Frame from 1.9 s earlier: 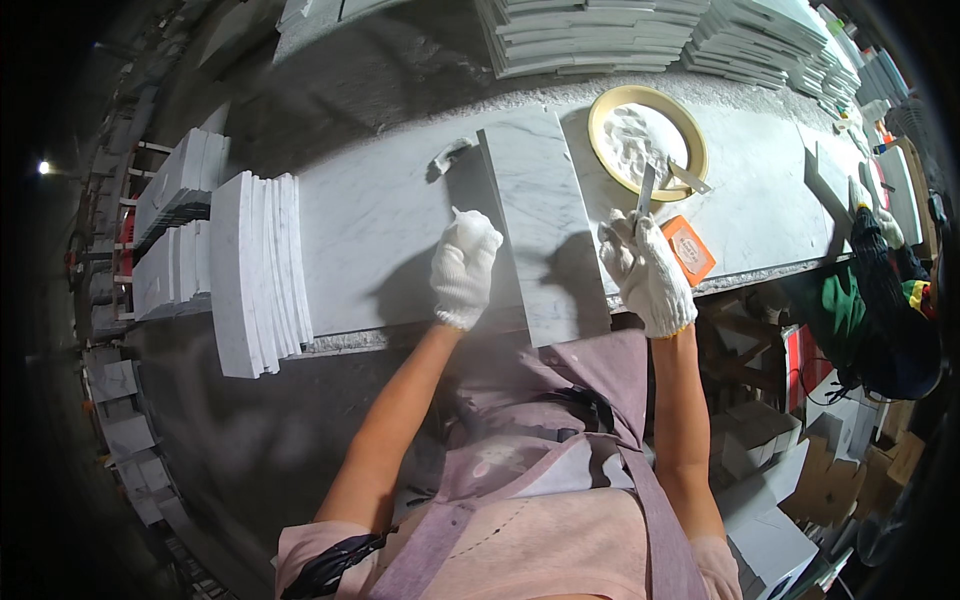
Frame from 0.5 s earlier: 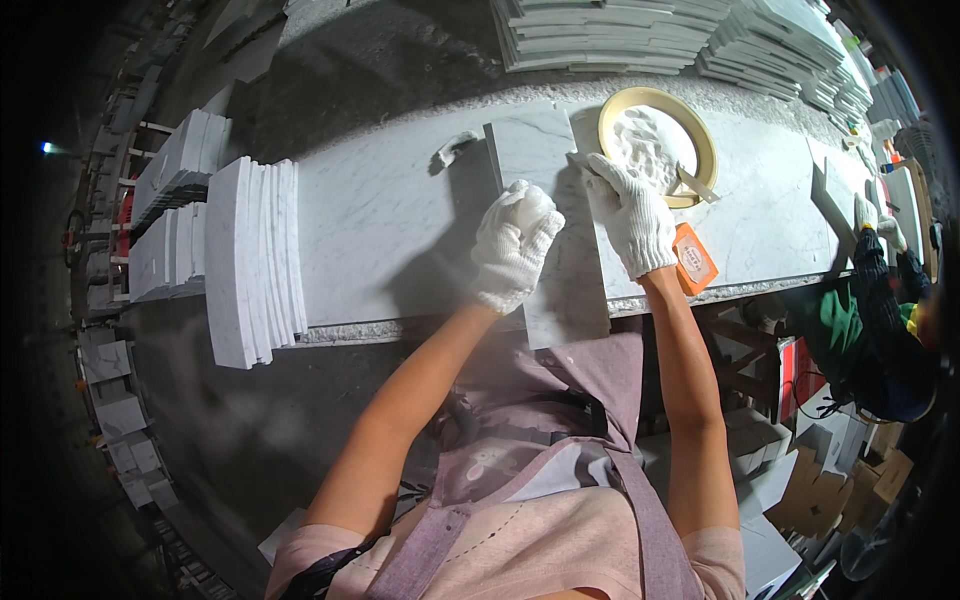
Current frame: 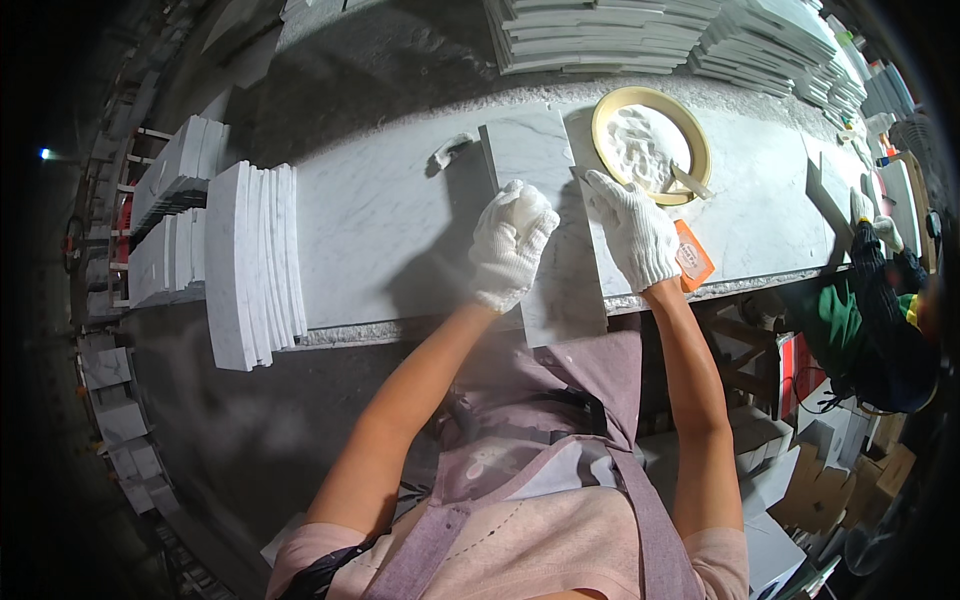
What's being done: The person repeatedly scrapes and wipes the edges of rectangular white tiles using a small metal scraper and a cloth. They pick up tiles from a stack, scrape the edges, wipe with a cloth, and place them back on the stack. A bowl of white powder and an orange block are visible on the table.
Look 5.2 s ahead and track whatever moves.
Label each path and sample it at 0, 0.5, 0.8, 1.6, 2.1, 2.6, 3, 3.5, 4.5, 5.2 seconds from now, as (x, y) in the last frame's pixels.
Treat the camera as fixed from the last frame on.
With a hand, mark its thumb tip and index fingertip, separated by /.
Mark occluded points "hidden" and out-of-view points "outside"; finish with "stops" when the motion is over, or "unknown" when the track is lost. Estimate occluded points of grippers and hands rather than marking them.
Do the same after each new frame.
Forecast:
small metal scraper blade: (581, 174) (582, 178) (604, 198) (600, 203) (600, 202) (600, 202) (600, 202) (599, 203) (601, 204) (608, 208)
small translucent glue bottle: (521, 206) (519, 205) (513, 180) (514, 141) (520, 148) (525, 149) (525, 149) (527, 149) (522, 147) (386, 127)
left hand: (548, 221)/(523, 195) (530, 214)/(521, 191) (513, 184)/(504, 156) (496, 156)/(510, 123) (499, 157)/(516, 123) (509, 150)/(521, 126) (504, 155)/(519, 126) (504, 156)/(519, 128) (505, 153)/(513, 126) (398, 134)/(378, 130)
right hand: (601, 195)/(594, 174) (603, 204)/(594, 184) (611, 232)/(611, 203) (601, 242)/(611, 210) (602, 244)/(609, 210) (602, 244)/(612, 210) (600, 244)/(610, 209) (600, 243)/(610, 209) (604, 244)/(609, 211) (609, 239)/(623, 209)

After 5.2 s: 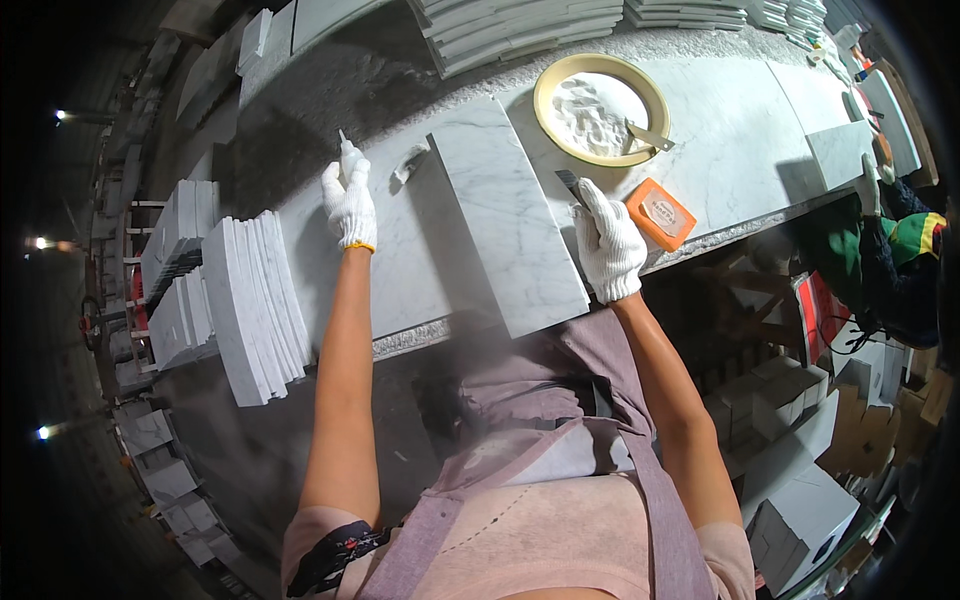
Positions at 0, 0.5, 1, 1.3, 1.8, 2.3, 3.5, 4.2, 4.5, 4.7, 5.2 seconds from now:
small metal scraper blade: (570, 183) (570, 181) (584, 181) (595, 147) (581, 132) (584, 134) (523, 285) (519, 289) (516, 283) (527, 297) (529, 302)
small translucent glue bottle: (350, 156) (357, 179) (356, 180) (364, 202) (406, 231) (410, 230) (406, 228) (405, 227) (405, 226) (404, 227) (401, 271)
left hand: (360, 160)/(344, 160) (373, 176)/(353, 183) (376, 178)/(358, 186) (380, 196)/(362, 205) (426, 227)/(406, 230) (429, 228)/(411, 231) (421, 225)/(394, 226) (421, 226)/(391, 223) (420, 225)/(389, 224) (421, 225)/(390, 225) (418, 270)/(392, 263)
right hand: (580, 214)/(583, 181) (579, 214)/(583, 181) (591, 212)/(600, 180) (612, 164)/(609, 142) (596, 133)/(585, 131) (600, 143)/(595, 131) (553, 307)/(537, 281) (549, 317)/(535, 289) (543, 319)/(530, 285) (552, 337)/(536, 313) (545, 342)/(537, 319)

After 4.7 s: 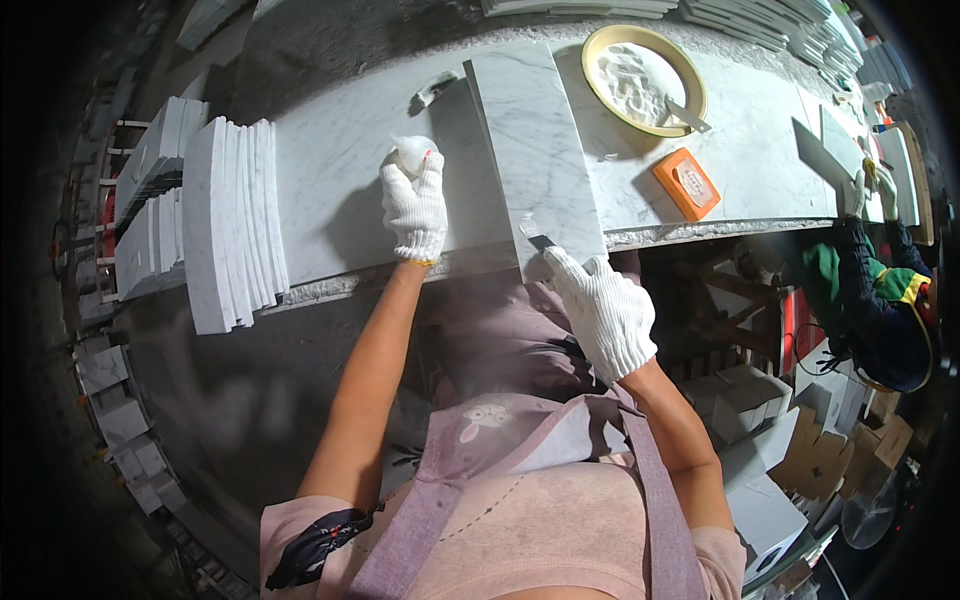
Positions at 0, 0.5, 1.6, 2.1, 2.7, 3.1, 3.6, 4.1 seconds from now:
small metal scraper blade: (543, 244) (544, 250) (554, 271) (566, 269) (571, 268) (573, 267) (572, 267) (582, 275)
small translucent glue bottle: (415, 153) (408, 197) (473, 234) (483, 231) (489, 231) (491, 231) (491, 231) (466, 225)
left hand: (435, 153)/(399, 149) (428, 198)/(398, 187) (446, 255)/(459, 216) (448, 244)/(471, 216) (449, 238)/(476, 215) (448, 237)/(477, 216) (448, 236)/(477, 216) (460, 246)/(455, 206)
right hand: (562, 291)/(550, 262) (555, 294)/(550, 269) (569, 315)/(566, 278) (581, 315)/(580, 275) (579, 317)/(582, 275) (582, 315)/(585, 272) (584, 315)/(585, 273) (589, 319)/(598, 282)

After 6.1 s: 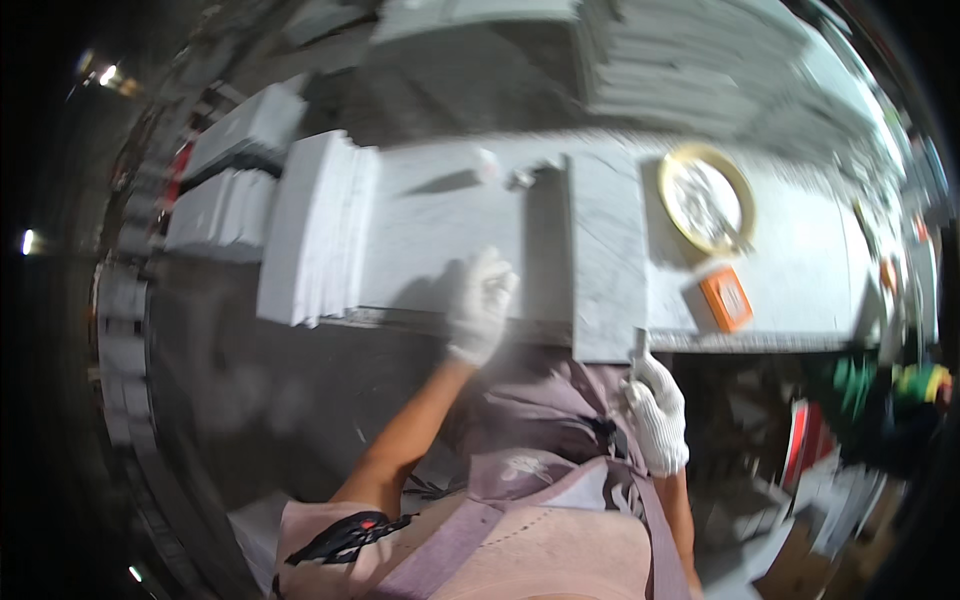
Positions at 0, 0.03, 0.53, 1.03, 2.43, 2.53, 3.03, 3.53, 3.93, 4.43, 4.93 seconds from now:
small metal scraper blade: (641, 345) (637, 353) (622, 373) (645, 371) (676, 362) (676, 360) (630, 339) (619, 358) (684, 290) (638, 225) (634, 227)
rectangular white marble tile: (607, 255) (607, 255) (607, 255) (607, 255) (607, 255) (607, 255) (605, 257) (605, 279) (605, 299) stops
left hand: (510, 283)/(498, 262) (512, 285)/(502, 264) (601, 355)/(605, 286) (588, 352)/(599, 306) (640, 207)/(634, 159) (643, 221)/(646, 187) (615, 168)/(616, 157) (622, 185)/(626, 175) (629, 207)/(638, 196) (621, 196)/(625, 179) (620, 197)/(623, 177)
right hand: (628, 389)/(628, 359) (629, 390)/(627, 364) (632, 394)/(621, 383) (647, 395)/(639, 376) (676, 384)/(666, 373) (675, 383)/(666, 371) (643, 359)/(645, 345) (630, 379)/(630, 369) (694, 314)/(691, 300) (662, 242)/(657, 223) (663, 244)/(650, 226)

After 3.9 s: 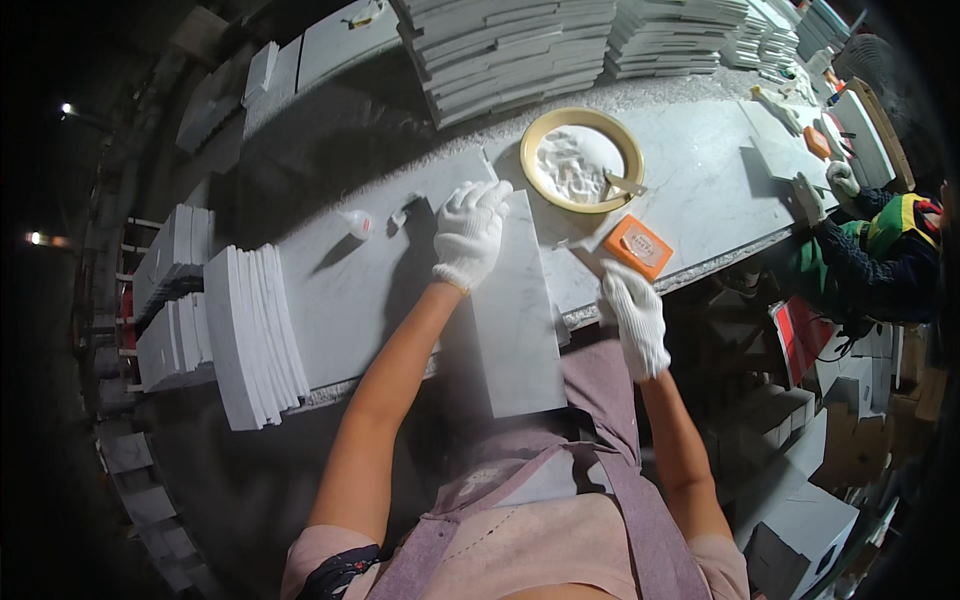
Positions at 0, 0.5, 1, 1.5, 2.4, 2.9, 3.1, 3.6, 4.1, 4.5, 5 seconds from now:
small metal scraper blade: (588, 261) (520, 217) (517, 221) (516, 219) (518, 239) (612, 282) (619, 325) (599, 378) (564, 399) (571, 391) (580, 383)
left hand: (502, 205)/(506, 191) (490, 199)/(489, 179) (490, 199)/(486, 179) (493, 198)/(490, 178) (490, 197)/(488, 179) (491, 198)/(487, 180) (501, 202)/(491, 177) (488, 189)/(476, 156) (542, 317)/(551, 276) (548, 274)/(543, 235) (556, 319)/(556, 281)
right hand: (605, 281)/(600, 267) (549, 223)/(538, 206) (552, 224)/(533, 213) (553, 224)/(533, 213) (551, 230)/(533, 222) (621, 300)/(614, 277) (632, 354)/(615, 327) (599, 389)/(592, 390) (572, 408)/(557, 410) (571, 407)/(564, 401) (579, 402)/(570, 398)

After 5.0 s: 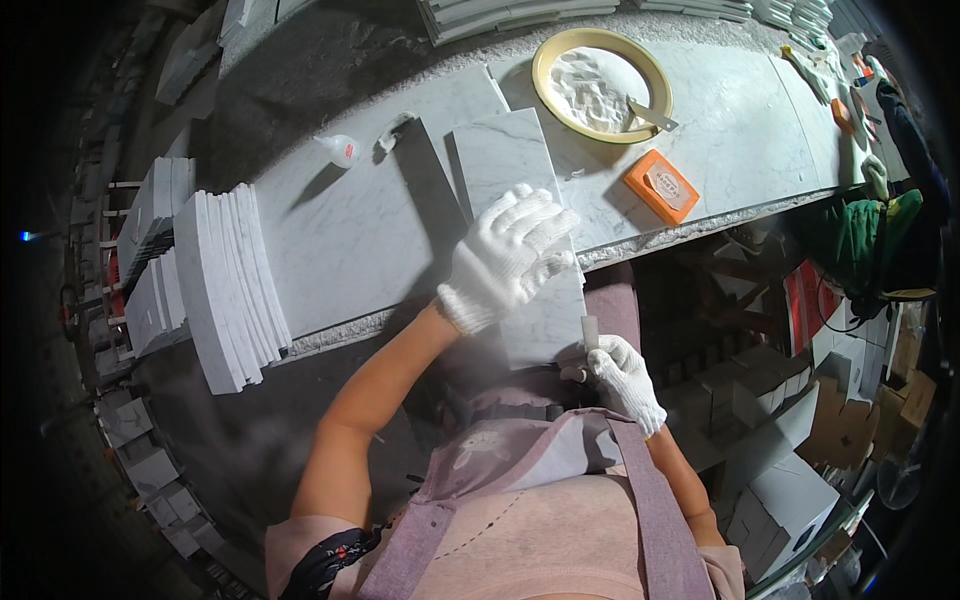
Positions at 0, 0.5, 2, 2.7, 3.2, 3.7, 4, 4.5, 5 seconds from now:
small metal scraper blade: (591, 334) (580, 306) (606, 280) (608, 279) hidden hidden hidden hidden (651, 313)
rectangular white marble tile: (522, 238) (514, 229) (520, 207) stops
left hand: (570, 261)/(572, 217) (527, 234)/(522, 199) (489, 199)/(486, 171) stops
right hand: (590, 356)/(578, 350) (592, 325)/(578, 320) (609, 302)/(596, 300) (608, 301)/(598, 307) (614, 305)/(606, 312) (608, 303)/(602, 310) (611, 303)/(605, 309) (619, 306)/(610, 312) (641, 336)/(634, 331)

